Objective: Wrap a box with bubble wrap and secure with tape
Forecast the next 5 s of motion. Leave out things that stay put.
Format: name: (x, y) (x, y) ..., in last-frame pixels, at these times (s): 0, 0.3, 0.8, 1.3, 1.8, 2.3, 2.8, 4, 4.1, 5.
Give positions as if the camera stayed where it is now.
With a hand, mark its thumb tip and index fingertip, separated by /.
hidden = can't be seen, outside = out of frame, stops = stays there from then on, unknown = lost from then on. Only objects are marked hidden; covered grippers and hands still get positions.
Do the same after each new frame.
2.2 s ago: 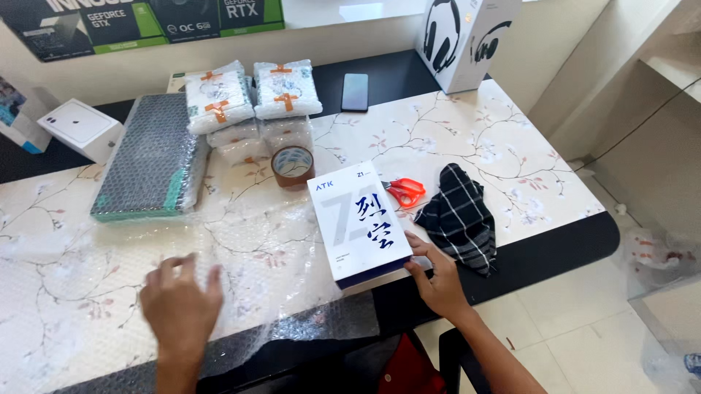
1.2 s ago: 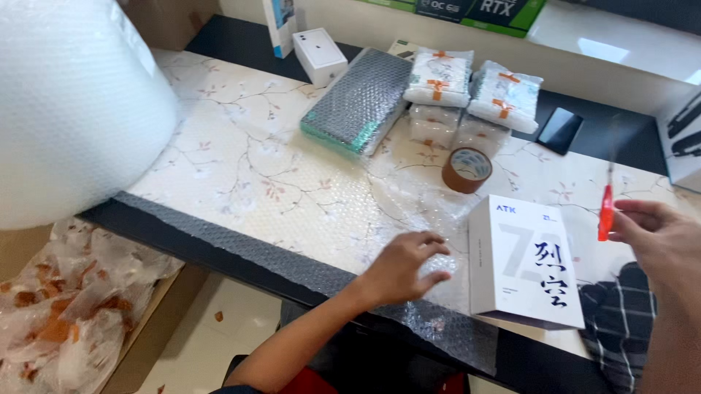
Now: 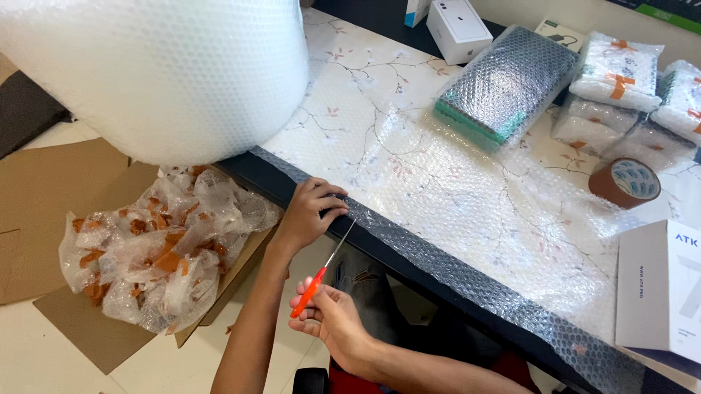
orange-handled scissors: (318, 279) (323, 254) (330, 237) (329, 245) (328, 247) (330, 243) (338, 232) (353, 209) (355, 207) (368, 191)
clear bubble wrap sheet: (482, 235) (486, 233) (487, 228) (484, 233) (480, 233) (482, 231) (488, 232) (494, 232) (494, 232) (519, 231)
right hand: (309, 279)/(297, 292) (313, 249)/(305, 267) (319, 236)/(310, 252) (315, 245)/(313, 261) (316, 245)/(311, 258) (320, 241)/(313, 256) (329, 226)/(320, 242) (345, 201)/(336, 218) (346, 200)/(338, 217) (361, 184)/(350, 204)

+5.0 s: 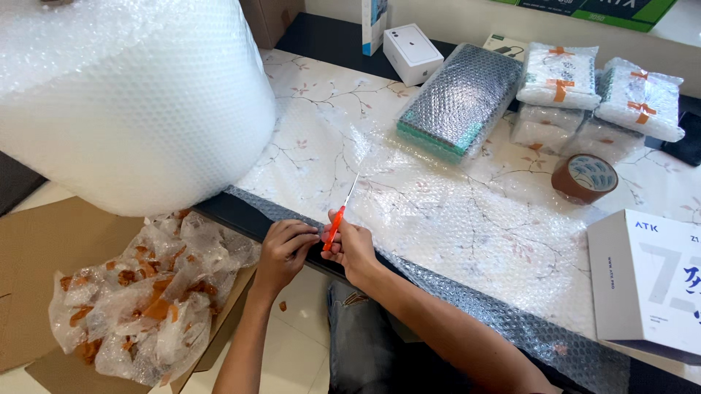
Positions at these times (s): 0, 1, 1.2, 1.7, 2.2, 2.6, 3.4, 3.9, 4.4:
orange-handled scissors: (340, 214) (349, 195) (352, 191) (359, 183) (364, 172) (365, 164) (362, 174) (373, 159) (378, 147)
left hand: (316, 237)/(319, 239) (317, 238)/(318, 240) (316, 238)/(319, 241) (315, 237)/(319, 241) (314, 238)/(316, 240) (314, 239)/(317, 241) (312, 240)/(316, 240) (312, 241)/(316, 242) (325, 237)/(318, 208)
right hand: (331, 209)/(325, 229) (336, 190)/(333, 207) (343, 185)/(338, 204) (348, 178)/(345, 194) (354, 167)/(352, 182) (355, 159)/(353, 175) (353, 170)/(347, 186) (363, 155)/(360, 170) (365, 141)/(358, 161)

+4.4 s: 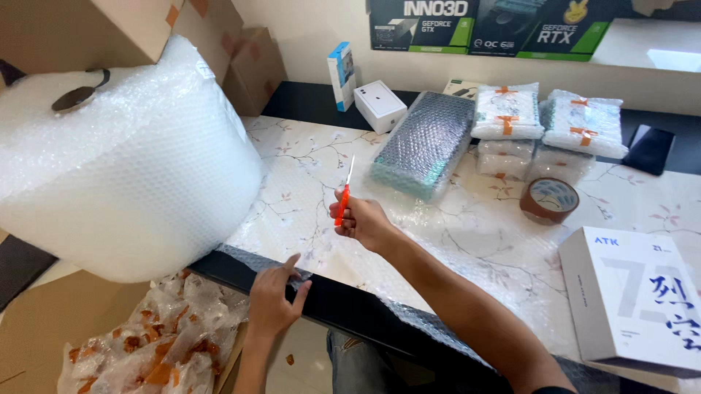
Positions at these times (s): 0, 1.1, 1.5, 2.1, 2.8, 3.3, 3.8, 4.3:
orange-handled scissors: (345, 195) outside outside outside outside outside stops
white ATK box: (635, 295) (643, 305) (651, 303) outside outside (633, 211) (574, 274) (565, 260)
clear bubble wrap sheet: (471, 263) (471, 263) (471, 263) (479, 276) (473, 274) (476, 287) (472, 291) (456, 280)
left hand: (309, 282)/(299, 255) (641, 295)/(602, 246) (649, 298)/(620, 248) (662, 343)/(623, 272) outside/(646, 267) (614, 326)/(597, 278) (476, 240)/(474, 219) (444, 201)/(444, 183)
right hand: (335, 189)/(332, 208) outside outside outside outside (681, 224)/(649, 221) (605, 267)/(582, 255) (591, 259)/(592, 246)

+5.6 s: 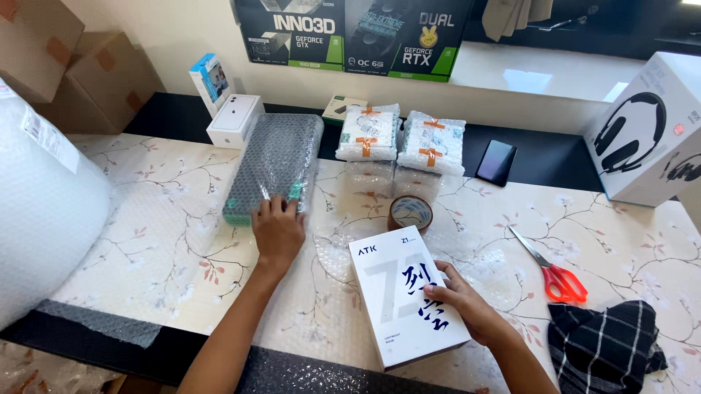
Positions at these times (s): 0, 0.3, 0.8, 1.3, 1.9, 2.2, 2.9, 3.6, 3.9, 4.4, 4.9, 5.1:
white ATK box: (409, 295) (406, 296) (408, 294) (410, 292) (451, 260) (437, 265) (365, 288) (337, 285) (347, 280) (372, 295) stops
clear bubble wrap sheet: (329, 306) (329, 306) (329, 306) (329, 306) (356, 322) (343, 310) (363, 363) (363, 363) (397, 319) (368, 373) (363, 371) (387, 380)
bubble-wrapped grey and green box: (274, 166) (273, 155) (273, 156) (272, 144) stops
left hand: (303, 214)/(294, 203) (294, 200)/(286, 191) (301, 198)/(293, 187) (310, 219)/(294, 192) (339, 284)/(322, 262) (333, 260)/(325, 226) (344, 260)/(354, 242) (310, 258)/(318, 239) (338, 265)/(333, 228) (287, 270)/(258, 255) (269, 270)/(269, 236) (323, 270)/(318, 222)
right hand: (424, 286)/(428, 264) (424, 287)/(427, 265) (424, 285)/(427, 264) (422, 283)/(431, 262) (474, 270)/(466, 259) (466, 277)/(460, 265) (388, 298)/(406, 276) (390, 322)/(380, 287) (413, 315)/(441, 263) (488, 307)/(528, 304) (489, 301)/(487, 275) (451, 293)/(451, 258)

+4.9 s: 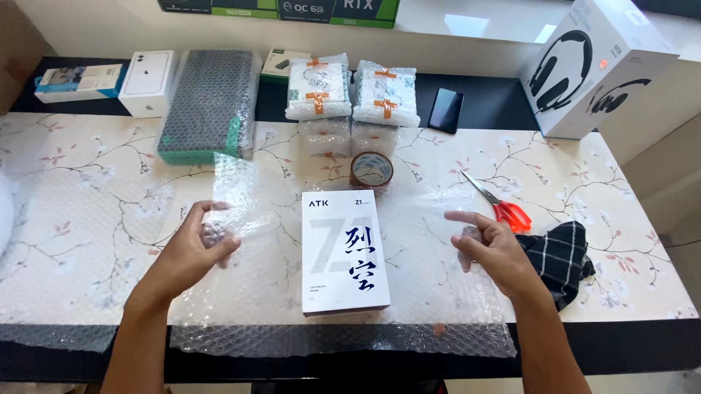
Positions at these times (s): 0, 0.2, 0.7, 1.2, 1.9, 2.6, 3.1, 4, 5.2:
white ATK box: (344, 251) (344, 251) (344, 251) (344, 251) (343, 255) (434, 226) (442, 227) (439, 288) (427, 221)
clear bubble wrap sheet: (345, 323) (370, 326) (403, 271) (345, 325) (345, 325) (321, 267) (306, 256) (349, 224) (398, 251)
left hand: (232, 243)/(225, 208) (292, 234)/(279, 185) (334, 272)/(303, 232) (140, 285)/(137, 257) (324, 345)/(302, 264) (368, 372)/(378, 301) (289, 257)/(280, 250) (242, 243)/(248, 241) (386, 223)/(386, 239)
right hand: (453, 239)/(448, 216) (420, 237)/(416, 204) (454, 243)/(457, 215) (384, 259)/(385, 249) (357, 325)/(370, 250) (459, 256)/(475, 226) (455, 243)/(469, 215) (406, 212)/(422, 200) (464, 213)/(452, 234)

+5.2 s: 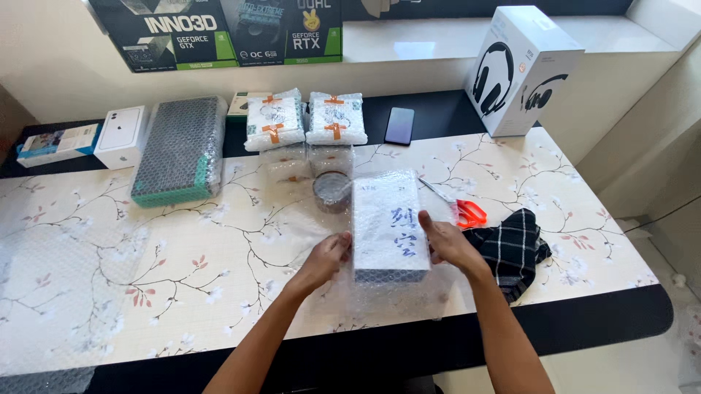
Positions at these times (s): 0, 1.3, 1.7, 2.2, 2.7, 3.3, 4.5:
white ATK box: (389, 225) (320, 250) (313, 253) (283, 257) (264, 266) (310, 251) (307, 252)
clear bubble wrap sheet: (367, 257) (357, 263) (286, 317) (286, 317) (286, 317) (323, 300) (320, 292)
brown tape roll: (333, 192) (333, 192) (333, 192) (333, 192) (318, 189) (419, 191) (419, 191)
left hand: (349, 231)/(354, 247) (236, 236)/(267, 222) (327, 335)/(279, 284) (234, 275)/(233, 235) (209, 260)/(222, 244) (258, 233)/(271, 228) (250, 208)/(221, 190)
right hand: (422, 213)/(420, 236) (448, 217)/(427, 212) (356, 222)/(354, 182) (319, 280)/(343, 254) (331, 208)/(323, 198) (365, 206)/(374, 208) (358, 198)/(362, 179)

